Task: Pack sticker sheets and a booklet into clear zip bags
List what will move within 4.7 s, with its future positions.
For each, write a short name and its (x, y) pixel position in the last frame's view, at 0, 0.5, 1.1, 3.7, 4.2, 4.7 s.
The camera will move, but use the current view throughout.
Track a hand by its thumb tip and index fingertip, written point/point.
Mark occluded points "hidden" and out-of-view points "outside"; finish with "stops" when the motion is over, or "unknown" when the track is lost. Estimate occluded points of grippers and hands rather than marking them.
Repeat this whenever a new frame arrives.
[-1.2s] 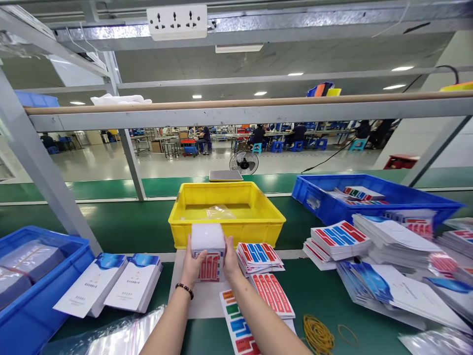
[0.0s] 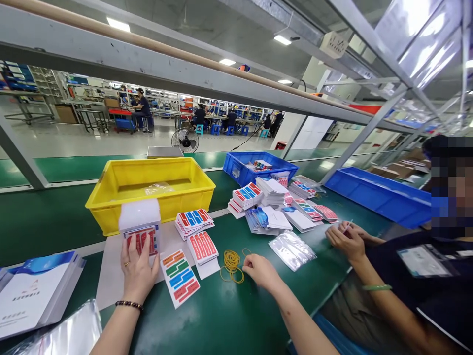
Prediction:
thick stack of bagged sticker and booklet sets: (140, 228) (139, 230) (134, 237) hidden hidden outside
yellow rubber band: (245, 268) (247, 274) (159, 288) hidden hidden outside
left hand: (157, 253)/(152, 236) (154, 254)/(153, 243) (168, 285)/(169, 292) unknown
right hand: (245, 268)/(245, 273) (253, 269)/(250, 273) (166, 289)/(160, 290) unknown

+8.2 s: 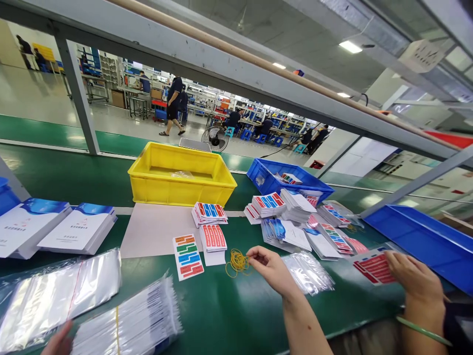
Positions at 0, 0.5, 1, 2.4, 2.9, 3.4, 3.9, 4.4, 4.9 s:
thick stack of bagged sticker and booklet sets: hidden (121, 349) (121, 349) (121, 349) (121, 349) (121, 349) (124, 348) (133, 340) (134, 325)
yellow rubber band: hidden (113, 348) (113, 348) (113, 348) (113, 348) (113, 348) (118, 353) (125, 348) (127, 333)
yellow rubber band: (243, 260) outside outside outside outside outside outside (130, 290) (150, 305)
right hand: (248, 258)/(246, 259) outside outside outside outside (168, 352)/outside (159, 304)/(152, 305) unknown

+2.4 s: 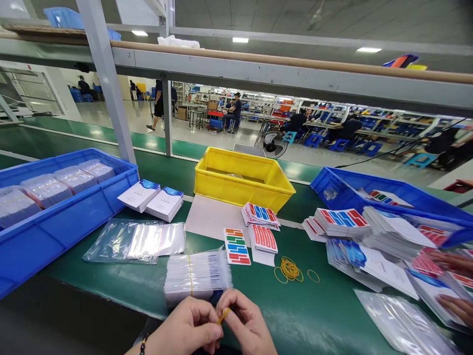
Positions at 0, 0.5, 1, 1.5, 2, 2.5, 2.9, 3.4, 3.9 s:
thick stack of bagged sticker and booklet sets: (197, 275) (197, 275) (197, 275) (197, 276) (201, 276) (199, 271) (194, 270) (202, 265) (204, 267)
yellow rubber band: (191, 274) (191, 274) (191, 274) (192, 278) (195, 279) (194, 274) (181, 274) (203, 265) (204, 265)
yellow rubber band: (222, 316) (199, 329) (193, 303) (197, 296) (199, 246) (212, 260) (226, 273) hidden hidden
left hand: (224, 333)/(215, 340) (187, 322)/(166, 330) (160, 284)/(160, 284) (174, 256)/(179, 269) (186, 254)/(175, 269) (158, 259)/(163, 249) (159, 258)/(175, 249) (193, 269)/(184, 234) (207, 239)/(196, 219)
right hand: (223, 308)/(221, 319) (216, 354)/(237, 350) (223, 298)/(230, 307) (219, 261)/(211, 264) unknown

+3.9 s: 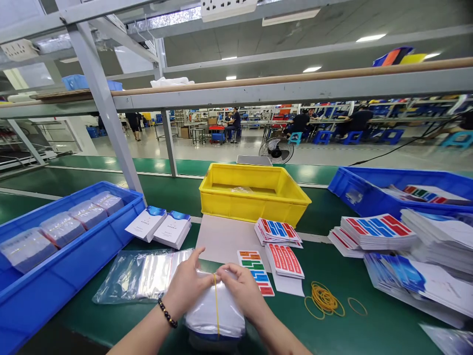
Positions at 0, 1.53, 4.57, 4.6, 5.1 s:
thick stack of bagged sticker and booklet sets: (216, 310) (194, 324) (104, 204) (105, 205) (109, 206)
yellow rubber band: (217, 307) hidden (104, 207) (104, 208) (108, 209)
left hand: (216, 273)/(204, 247) outside/(203, 283) (104, 213)/(107, 210) stops

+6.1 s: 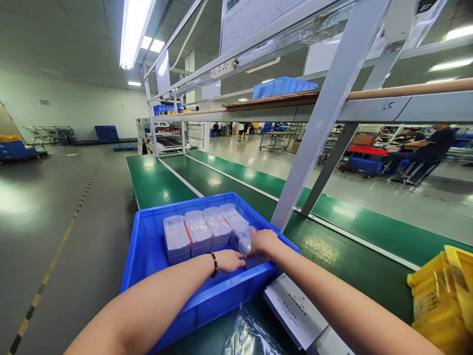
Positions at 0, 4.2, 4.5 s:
banded bundle of filled zip bags: (176, 239) (159, 233) (159, 233)
left hand: (250, 267)/(248, 264) (172, 237)/(165, 216) (166, 244)/(168, 215)
right hand: (247, 260)/(251, 234) (187, 220)/(190, 217) (189, 221)/(192, 214)

